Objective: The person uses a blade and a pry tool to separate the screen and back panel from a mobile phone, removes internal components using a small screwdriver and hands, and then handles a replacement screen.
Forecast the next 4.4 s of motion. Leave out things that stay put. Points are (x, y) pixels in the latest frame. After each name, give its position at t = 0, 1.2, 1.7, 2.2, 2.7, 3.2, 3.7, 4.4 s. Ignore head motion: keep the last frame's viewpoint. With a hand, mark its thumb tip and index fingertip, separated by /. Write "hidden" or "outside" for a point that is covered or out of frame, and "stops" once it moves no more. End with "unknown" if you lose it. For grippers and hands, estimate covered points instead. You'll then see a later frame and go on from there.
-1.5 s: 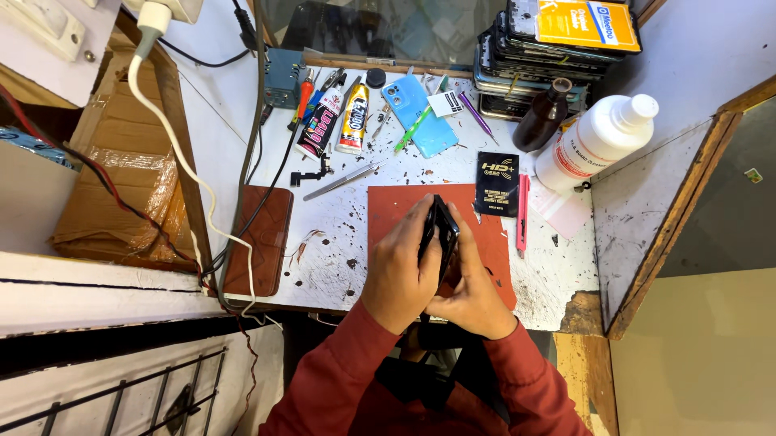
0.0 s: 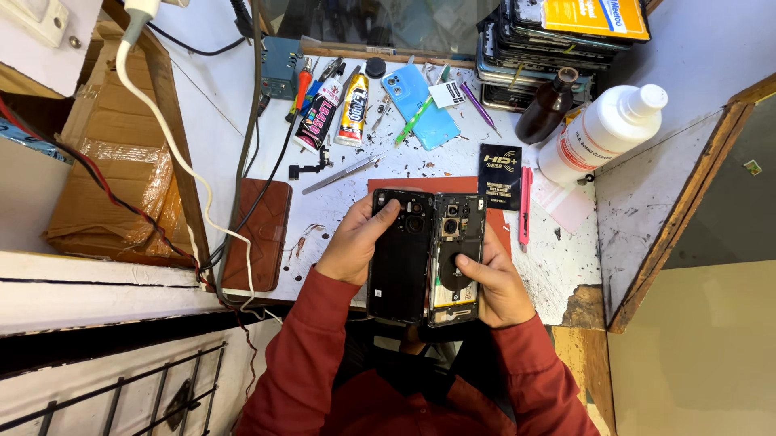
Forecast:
opened smartphone body: (457, 259) (567, 268) (556, 289) (580, 280) (536, 274) (496, 258) (464, 280) (456, 292)
black phone back panel: (400, 254) (374, 186) (348, 208) stops
left hand: (394, 204)/(411, 201) (386, 151)/(381, 130) (553, 36)/outside (491, 273)/(495, 270) (441, 207)/(447, 181) (373, 234)/(368, 209) (410, 229)/(471, 195) (401, 240)/(484, 206)
right hand: (456, 256)/(456, 208) (571, 270)/(577, 239) (564, 296)/(568, 255) (642, 292)/(543, 238) (587, 272)/(504, 233) (539, 251)/(466, 221) (511, 261)/(437, 257) (499, 273)/(424, 269)

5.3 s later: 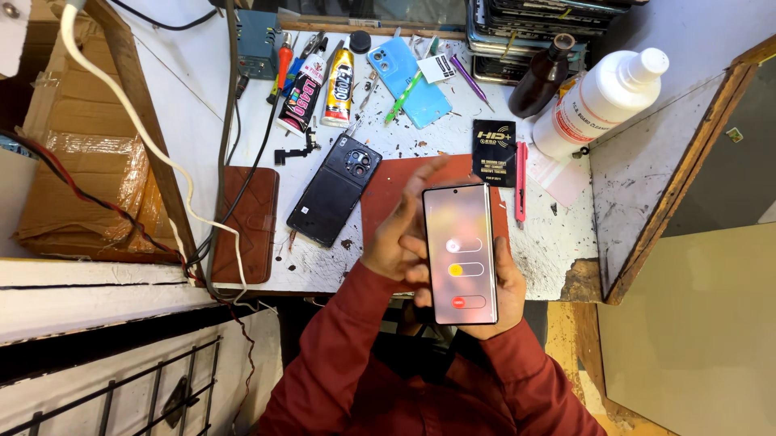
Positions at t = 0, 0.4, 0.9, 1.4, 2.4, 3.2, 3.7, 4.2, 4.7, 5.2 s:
opened smartphone body: (460, 254) (471, 244) (469, 243) (466, 228) (429, 236) stops
small purple screwdriver: (469, 79) (469, 79) (469, 79) (469, 79) (469, 79) (507, 103) (539, 242) (530, 245) (519, 244) (501, 236)
left hand: (397, 187)/(452, 160) (461, 297)/(454, 238) (499, 319)/(490, 253) (385, 269)/(395, 227) (377, 158)/(377, 156) (480, 107)/(500, 94) (481, 250)/(495, 229) (459, 267)/(461, 244) (460, 267)/(461, 247) (462, 264)/(462, 253)
right hand: (507, 234)/(436, 220) (518, 232)/(457, 206) (513, 234)/(460, 217) (480, 231)/(447, 205) (509, 247)/(517, 260) (566, 285)/(559, 293) (548, 235)/(526, 247) (513, 250)/(559, 240) (506, 248)/(552, 236) (501, 247)/(520, 232)

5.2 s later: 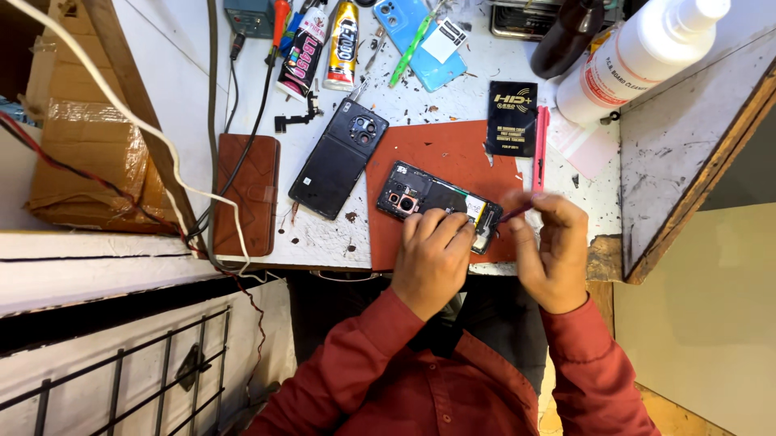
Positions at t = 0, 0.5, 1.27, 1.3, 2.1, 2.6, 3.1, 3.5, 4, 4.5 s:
small purple screwdriver: (517, 211) (525, 213) (553, 210) (554, 211) (554, 209) (538, 205) (524, 202) (528, 202) (529, 194) (535, 193)
left hand: (472, 239)/(472, 228) (485, 243)/(475, 225) (477, 248)/(478, 224) (478, 253)/(479, 226) (481, 238)/(480, 221) (481, 237)/(480, 220) (481, 236)/(480, 219) (482, 237)/(479, 220) (472, 209)/(481, 188) (482, 201)/(491, 183)
right hand: (516, 222)/(538, 206) (515, 220)/(543, 202) (539, 217)/(582, 199) (541, 217)/(584, 201) (537, 214)/(587, 202) (523, 207)/(571, 191) (516, 210)/(537, 188) (521, 209)/(552, 190) (526, 205)/(546, 183) (519, 209)/(555, 176)

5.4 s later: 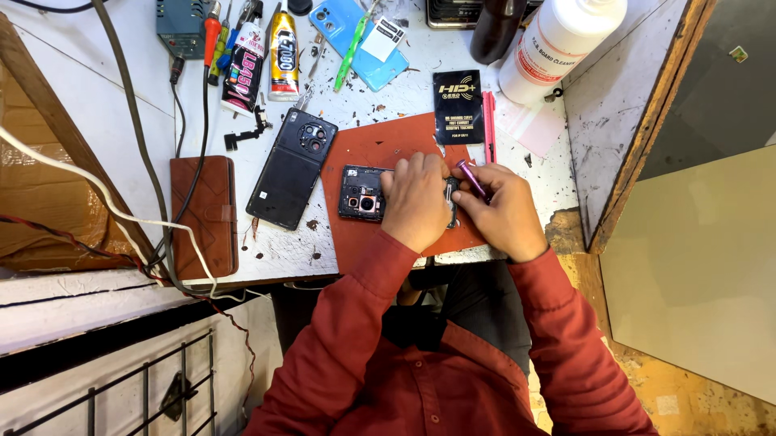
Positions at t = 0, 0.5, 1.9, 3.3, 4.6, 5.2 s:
opened smartphone body: (395, 196) (396, 196) (388, 192) (392, 194) (402, 176) (403, 180)
small purple screwdriver: (474, 182) (481, 171) (483, 169) (487, 167) (526, 163) (503, 163)
left hand: (441, 191)/(443, 176) (440, 181)/(444, 173) (433, 181)/(435, 173) (443, 196)/(429, 173) (457, 215)/(455, 160) (458, 219)/(454, 164)
right hand: (459, 195)/(458, 176) (457, 182)/(454, 175) (456, 183)/(454, 177) (467, 190)/(463, 180) (505, 170)/(555, 136) (480, 177)/(525, 154)

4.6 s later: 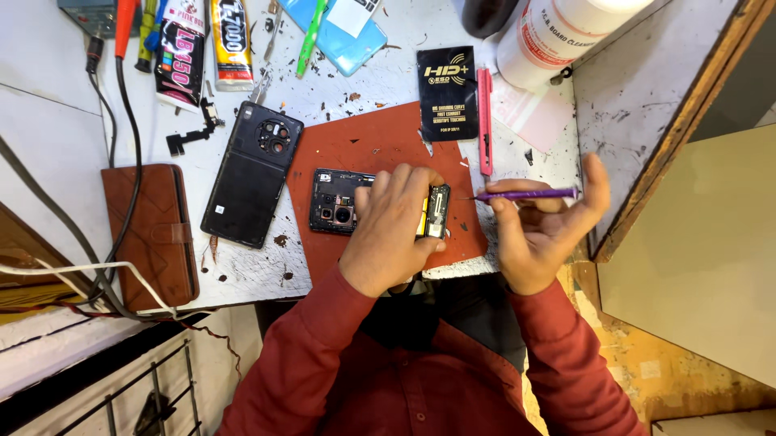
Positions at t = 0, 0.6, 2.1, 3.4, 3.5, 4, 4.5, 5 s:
small purple screwdriver: (527, 195) (498, 196) (473, 220) (479, 197) (476, 201) (483, 177) (470, 178) (470, 178)
left hand: (444, 249)/(441, 186) (445, 252)/(440, 190) (440, 251)/(439, 189) (435, 214)/(439, 197) (436, 217)/(438, 200) (435, 242)/(434, 227) (437, 244)/(432, 222) (431, 243)/(430, 217)
right hand: (501, 199)/(564, 162) (472, 207)/(528, 189) (447, 233)/(480, 221) (467, 199)/(470, 173) (460, 207)/(460, 189) (488, 190)/(484, 165) (458, 255)/(442, 181) (454, 193)/(452, 175)

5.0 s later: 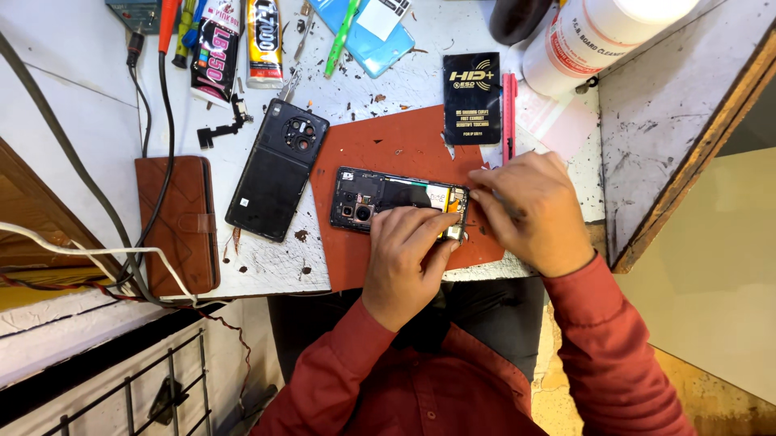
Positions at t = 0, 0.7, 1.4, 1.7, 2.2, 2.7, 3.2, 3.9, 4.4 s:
right hand: (481, 193)/(480, 175) (446, 193)/(446, 179) (458, 207)/(458, 194) (460, 202)/(461, 189) (456, 201)/(457, 184) (453, 210)/(460, 201) (461, 190)/(476, 179) (483, 186)/(487, 179) (477, 208)/(459, 184)

